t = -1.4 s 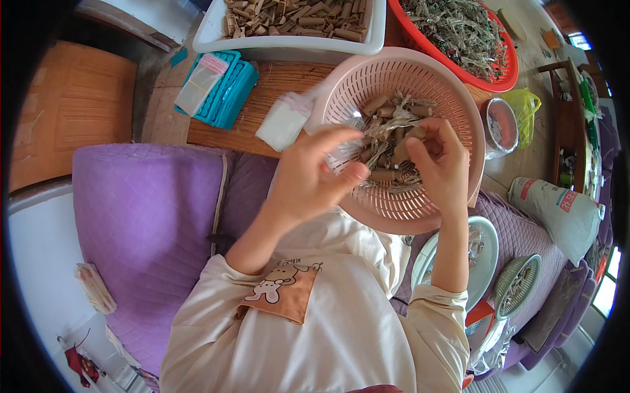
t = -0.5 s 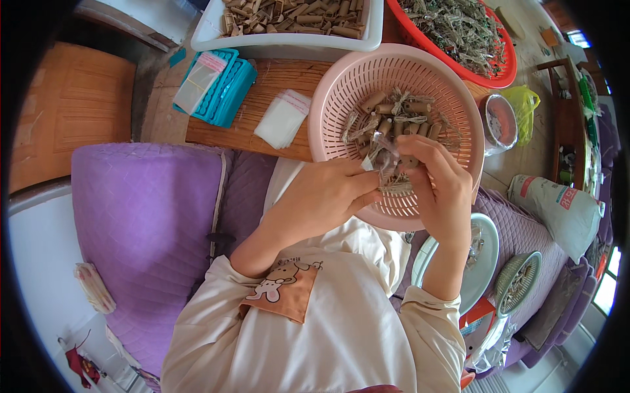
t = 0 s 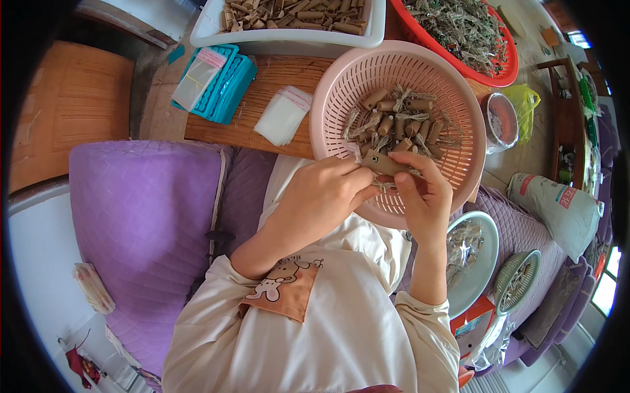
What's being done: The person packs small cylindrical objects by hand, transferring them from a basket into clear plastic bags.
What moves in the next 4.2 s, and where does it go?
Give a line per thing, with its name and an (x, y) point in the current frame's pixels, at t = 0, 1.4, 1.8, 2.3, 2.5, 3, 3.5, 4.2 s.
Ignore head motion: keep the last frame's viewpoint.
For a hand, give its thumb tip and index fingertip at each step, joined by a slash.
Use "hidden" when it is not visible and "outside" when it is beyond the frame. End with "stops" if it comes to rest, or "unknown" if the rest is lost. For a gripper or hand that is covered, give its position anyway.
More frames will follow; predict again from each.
brown cylinder with twine: (382, 163) (367, 150) (372, 143) (342, 135) (339, 148) (352, 169) (359, 161) (366, 168)
small clear plastic bag: (354, 153) (264, 102) (280, 115) (307, 156) (312, 161) (343, 172) (362, 174) (373, 164)
left hand: (370, 194)/(361, 186) (271, 130)/(250, 97) (285, 136)/(281, 123) (311, 178)/(308, 150) (320, 181)/(314, 151) (352, 185)/(352, 158) (359, 183)/(363, 156) (375, 174)/(375, 152)
right hand: (394, 174)/(395, 155) (374, 163)/(378, 144) (378, 159)/(382, 140) (362, 153)/(368, 133) (358, 162)/(362, 142) (374, 174)/(369, 158) (361, 189)/(376, 148) (386, 177)/(388, 136)

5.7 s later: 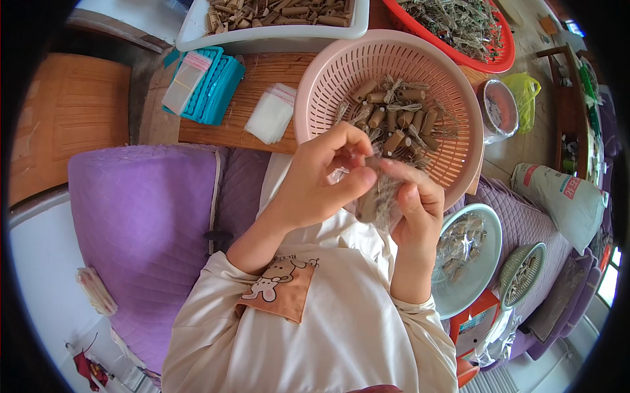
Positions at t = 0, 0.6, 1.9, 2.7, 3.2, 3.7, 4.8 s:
brown cylinder with twine: (369, 200) (450, 243) hidden hidden hidden hidden hidden
small clear plastic bag: (377, 196) (456, 237) hidden hidden hidden hidden hidden
brown cylinder with twine: hidden hidden (394, 143) (410, 128) (361, 142) (376, 157) (386, 134)
left hand: (373, 168)/(369, 160) (345, 167)/(337, 155) (271, 115)/(276, 113) (362, 193)/(374, 171) (349, 155)/(343, 152) (265, 114)/(263, 101) (276, 127)/(267, 112)
right hand: (410, 186)/(382, 163) (502, 211)/(475, 238) (413, 143)/(402, 125) (426, 137)/(382, 130) (367, 151)/(352, 135) (379, 167)/(374, 140) (387, 154)/(403, 129)

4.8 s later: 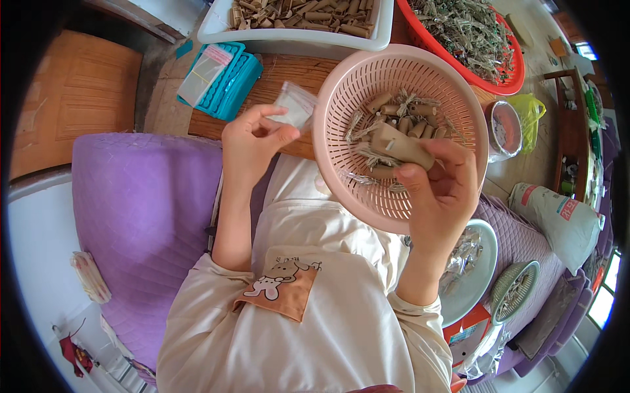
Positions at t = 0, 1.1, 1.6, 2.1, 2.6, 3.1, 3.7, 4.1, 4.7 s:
brown cylinder with twine: (402, 146) (370, 176) (355, 170) (353, 187) (362, 191) (371, 194) (388, 196) (396, 228) hidden
small clear plastic bag: (293, 108) (340, 182) (360, 189) (363, 175) (365, 164) (367, 189) (394, 194) (402, 226) hidden
left hand: (292, 130)/(284, 114) (358, 192)/(358, 160) (367, 188)/(367, 161) (371, 174)/(369, 146) (368, 164)/(370, 148) (305, 99)/(310, 93) (389, 176)/(373, 172) (393, 194)/(380, 183) (259, 109)/(258, 100)
right hand: (401, 165)/(418, 143) (385, 174)/(388, 162) (354, 189)/(371, 156) (361, 182)/(367, 156) (374, 166)/(370, 148) (385, 184)/(381, 165) (429, 178)/(403, 166) (454, 210)/(429, 233) (485, 222)/(490, 206)

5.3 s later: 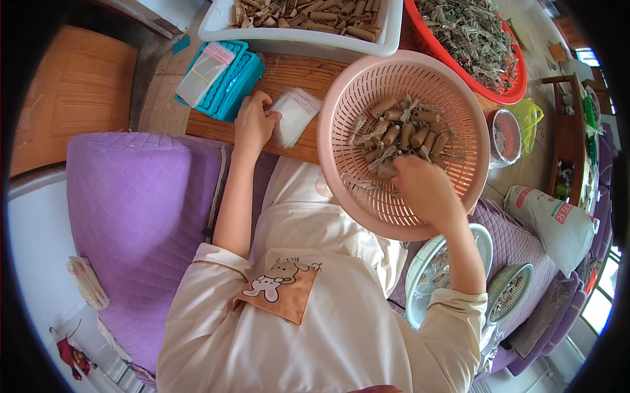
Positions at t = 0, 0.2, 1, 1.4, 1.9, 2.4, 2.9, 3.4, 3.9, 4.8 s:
brown cylinder with twine: hidden (435, 153) (434, 143) (437, 143) (401, 155) (414, 161) (394, 143) (366, 163) (361, 169) (389, 189)
small clear plastic bag: (290, 116) (289, 114) (389, 191) (388, 190) (373, 165) (347, 136) (348, 153) (351, 169) (352, 176) (395, 186)
left hand: (276, 113)/(268, 101) (274, 111)/(266, 102) (383, 219)/(389, 180) (385, 221)/(386, 194) (366, 185)/(361, 173) (332, 145)/(327, 131) (340, 164)/(337, 138) (357, 180)/(356, 147) (362, 187)/(362, 150) (381, 198)/(372, 167)
right hand: (405, 180)/(405, 172) (441, 167)/(436, 160) (447, 151)/(420, 136) (438, 157)/(428, 135) (412, 169)/(412, 145) (406, 177)/(426, 156) (391, 159)/(406, 137) (379, 169)/(377, 147) (372, 180)/(376, 159) (385, 201)/(382, 169)

